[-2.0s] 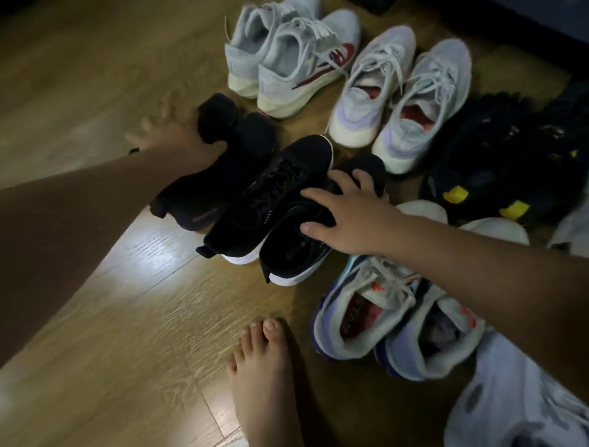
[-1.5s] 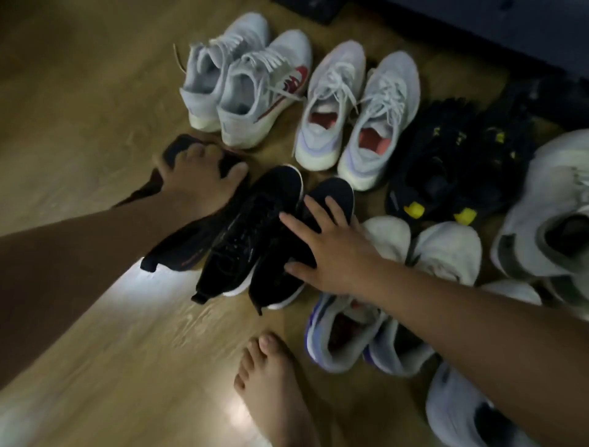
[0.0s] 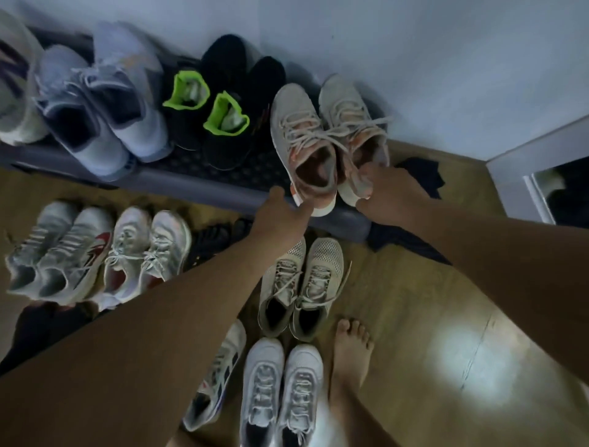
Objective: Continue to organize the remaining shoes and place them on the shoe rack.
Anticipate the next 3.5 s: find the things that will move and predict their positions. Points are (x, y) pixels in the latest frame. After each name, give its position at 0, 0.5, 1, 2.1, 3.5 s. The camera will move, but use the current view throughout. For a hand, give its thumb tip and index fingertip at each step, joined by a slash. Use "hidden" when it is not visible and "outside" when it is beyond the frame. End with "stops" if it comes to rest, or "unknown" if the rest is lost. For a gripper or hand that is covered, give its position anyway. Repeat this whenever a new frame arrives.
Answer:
peach and beige sneaker: (304, 149) (315, 147) (316, 129) stops
peach and beige sneaker: (354, 138) (365, 147) (367, 142) (335, 137) (335, 137)
black shoe with neon green collar: (202, 92) (202, 92) (207, 86) (200, 114) (200, 114)
lavender-grey sneaker: (78, 115) (78, 115) (78, 115) (47, 102) (84, 104)
lavender-grey sneaker: (129, 90) (129, 90) (129, 90) (129, 90) (146, 83)
left hand: (314, 198)/(290, 193) (307, 157)/(307, 127) (193, 145)/(186, 112) (111, 169)/(103, 128) (54, 143)/(64, 114)
right hand: (357, 198)/(362, 177) (360, 198)/(350, 182) (328, 201)/(323, 148) (214, 204)/(233, 205) (78, 142)/(89, 132)

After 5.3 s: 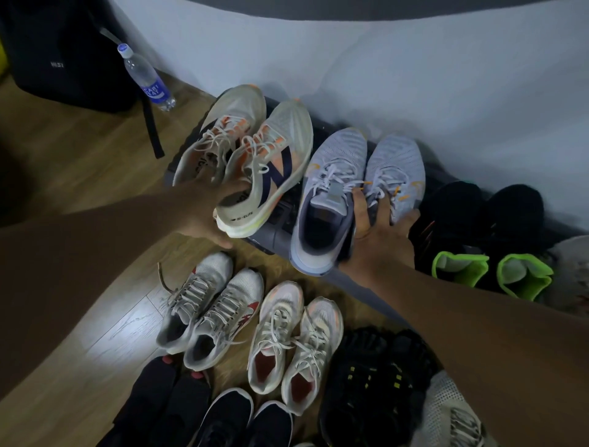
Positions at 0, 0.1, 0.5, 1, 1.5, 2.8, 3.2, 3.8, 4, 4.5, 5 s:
peach and beige sneaker: (569, 272) (569, 272) (569, 272) (569, 272) (569, 272) (569, 272) (569, 272) (569, 272) (563, 305) (547, 289) (506, 350)
peach and beige sneaker: outside outside outside outside outside outside outside outside outside outside (566, 375)
black shoe with neon green collar: (451, 240) (451, 240) (451, 240) (451, 240) (451, 240) (445, 249) (401, 237) stops
black shoe with neon green collar: (515, 241) (515, 241) (515, 241) (515, 241) (515, 241) (494, 261) (474, 237) (433, 239) stops
lavender-grey sneaker: (329, 198) (329, 198) (329, 198) (330, 197) (317, 184) (288, 185) stops
lavender-grey sneaker: (391, 189) (391, 189) (392, 189) (393, 187) (393, 192) (390, 235) (368, 211) (332, 199) stops
cream New Balance sneaker: hidden (220, 139) (211, 131) (213, 142) (213, 142) (213, 142) (213, 142) (213, 142) hidden hidden hidden
cream New Balance sneaker: hidden (270, 166) (267, 151) (262, 149) (262, 149) (262, 149) (262, 149) (262, 149) (262, 149) hidden hidden
right hand: (337, 251)/(357, 188) (336, 251)/(357, 188) (336, 249)/(357, 187) (339, 252)/(357, 187) (342, 256)/(355, 190) (486, 243)/(501, 204) (473, 279)/(514, 228) outside outside outside outside

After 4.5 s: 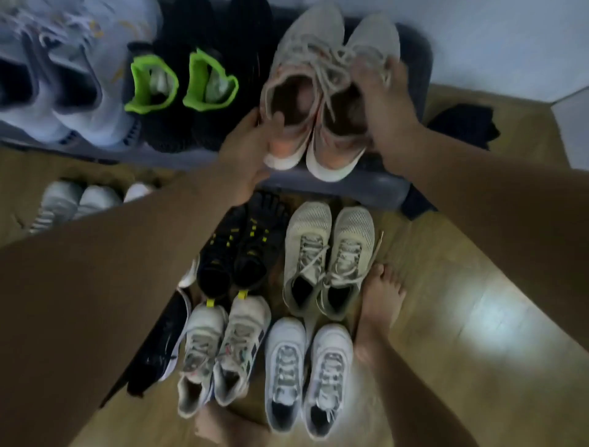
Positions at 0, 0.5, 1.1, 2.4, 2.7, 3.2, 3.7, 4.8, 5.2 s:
peach and beige sneaker: (299, 85) (277, 146) stops
peach and beige sneaker: (352, 97) (332, 154) stops
black laced sneaker with white sole: (135, 326) (135, 326) (135, 326) (135, 326) (135, 326) (135, 326) (135, 326) (135, 326) (119, 338)
black laced sneaker with white sole: (161, 341) (161, 341) (161, 341) (161, 341) (161, 341) (161, 341) (158, 338) (141, 348) (141, 348)
white striped sneaker with blue sole: (200, 358) (200, 358) (200, 358) (205, 348) (203, 353) (204, 343) (195, 350) stops
white striped sneaker with blue sole: (241, 348) (241, 348) (241, 348) (249, 333) (250, 336) (255, 334) (266, 326) stops
all-white sneaker: (284, 373) (284, 373) (280, 384) (276, 378) (276, 378) (276, 378) (275, 379) (303, 358) (303, 358)
all-white sneaker: (328, 379) (328, 379) (333, 370) (334, 359) stops
left hand: (284, 119)/(278, 120) (239, 257)/(242, 262) (261, 428)/(261, 420) (183, 370)/(186, 351) (180, 370)/(184, 349) (190, 361)/(188, 337) (137, 382)/(141, 359) outside outside
right hand: (357, 73)/(389, 63) (343, 266)/(359, 249) (322, 434)/(356, 409) (239, 374)/(232, 344) (238, 366)/(235, 362) (239, 369)/(239, 362) (238, 396)/(252, 360) outside outside

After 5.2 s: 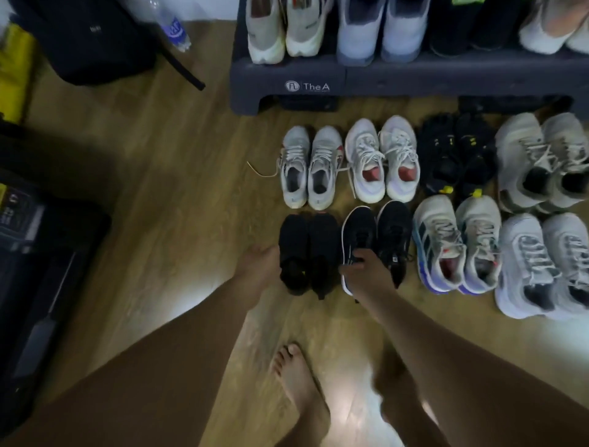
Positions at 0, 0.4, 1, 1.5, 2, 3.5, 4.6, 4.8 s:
grey sneaker with red swoosh: (294, 166) (294, 166) (293, 161) (268, 146) stops
grey sneaker with red swoosh: (324, 168) (324, 168) (324, 163) (300, 150) stops
white sneaker with lilac heel: (364, 160) (364, 160) (364, 160) (364, 160) (364, 160) (334, 152) stops
white sneaker with lilac heel: (399, 158) (399, 158) (399, 158) (399, 158) (396, 151) (365, 155) stops
black toe shoe with yellow tab: (439, 154) (439, 154) (439, 154) (439, 154) (439, 154) (439, 154) (405, 154) (407, 153)
black toe shoe with yellow tab: (476, 154) (476, 154) (476, 154) (476, 154) (476, 154) (476, 154) (440, 149) (443, 148)
left hand: (280, 243)/(277, 248) (290, 213)/(285, 217) (284, 181)/(282, 180) (266, 163)/(265, 165) (330, 162)/(319, 166) (326, 167)/(317, 170) (407, 191)/(400, 185) (410, 189)/(407, 175)
right hand: (336, 266)/(344, 252) (323, 212)/(327, 213) (321, 178)/(328, 174) (304, 166)/(313, 155) (395, 159)/(405, 156) (395, 167)/(403, 169) (461, 171)/(457, 165) (474, 160)/(473, 158)

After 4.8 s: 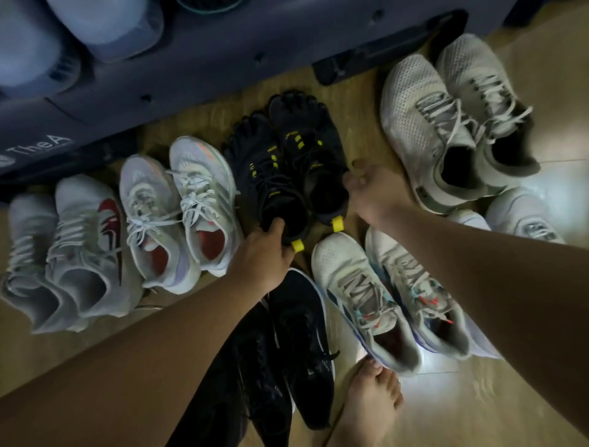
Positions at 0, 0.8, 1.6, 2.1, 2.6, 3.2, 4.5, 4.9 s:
black toe shoe with yellow tab: (267, 180) (262, 167) (266, 176) (272, 192) stops
black toe shoe with yellow tab: (311, 159) (333, 181) stops
beige mesh sneaker with olive heel: (431, 132) (395, 145) (395, 143) (406, 177) stops
beige mesh sneaker with olive heel: (489, 111) (489, 111) (489, 111) (458, 125) hidden hidden hidden hidden
black slip-on shoe with red toe: (152, 409) (152, 409) (152, 409) (152, 409) (152, 409) (159, 397) (106, 394) (106, 394)
black laced sneaker with white sole: (262, 373) (262, 373) (262, 373) (262, 373) (262, 373) (262, 373) (246, 372) (213, 376)
black laced sneaker with white sole: (304, 346) (304, 346) (304, 346) (304, 346) (304, 346) (304, 346) (297, 335) (263, 358)
left hand: (289, 245)/(279, 220) (314, 237)/(330, 191) (305, 272)/(321, 224) (296, 292)/(309, 244) (243, 366)/(221, 319) (182, 440)/(152, 410) (245, 435)/(234, 380) (219, 409)/(196, 378)
right hand: (358, 170)/(358, 160) (451, 179)/(457, 159) (417, 207)/(422, 189) (470, 189)/(478, 180) (356, 412)/(367, 401) (235, 421)/(239, 407) (298, 365)/(315, 332) (257, 396)/(276, 349)

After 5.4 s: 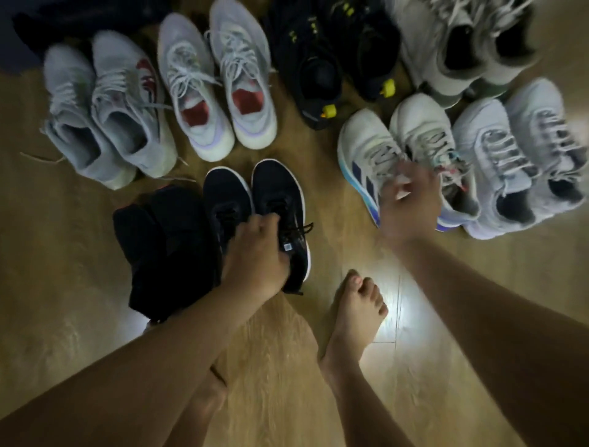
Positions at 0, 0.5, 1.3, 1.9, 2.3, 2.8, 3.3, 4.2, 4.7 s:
white striped sneaker with blue sole: (375, 166) (376, 181) (355, 199) (350, 188) stops
white striped sneaker with blue sole: (434, 159) (424, 161) (406, 175) stops
all-white sneaker: (494, 168) (494, 168) (494, 168) (487, 169) (469, 185) (470, 175) stops
all-white sneaker: (548, 146) (548, 146) (548, 146) (548, 146) (558, 146) (555, 153) (549, 148) (517, 155) (517, 155)
left hand: (289, 246)/(284, 217) (387, 209)/(383, 202) (360, 221)/(346, 215) (445, 226)/(457, 189) (440, 220)/(450, 181) (468, 240)/(496, 194) (421, 230)/(437, 209) (185, 277)/(156, 243) (176, 314)/(148, 280)
right hand: (400, 182)/(403, 166) (433, 211)/(436, 197) (439, 198)/(427, 182) (511, 210)/(537, 170) (522, 179)/(515, 178) (518, 181)/(515, 190) (516, 187)/(518, 181) (344, 223)/(357, 208) (314, 253)/(320, 247)

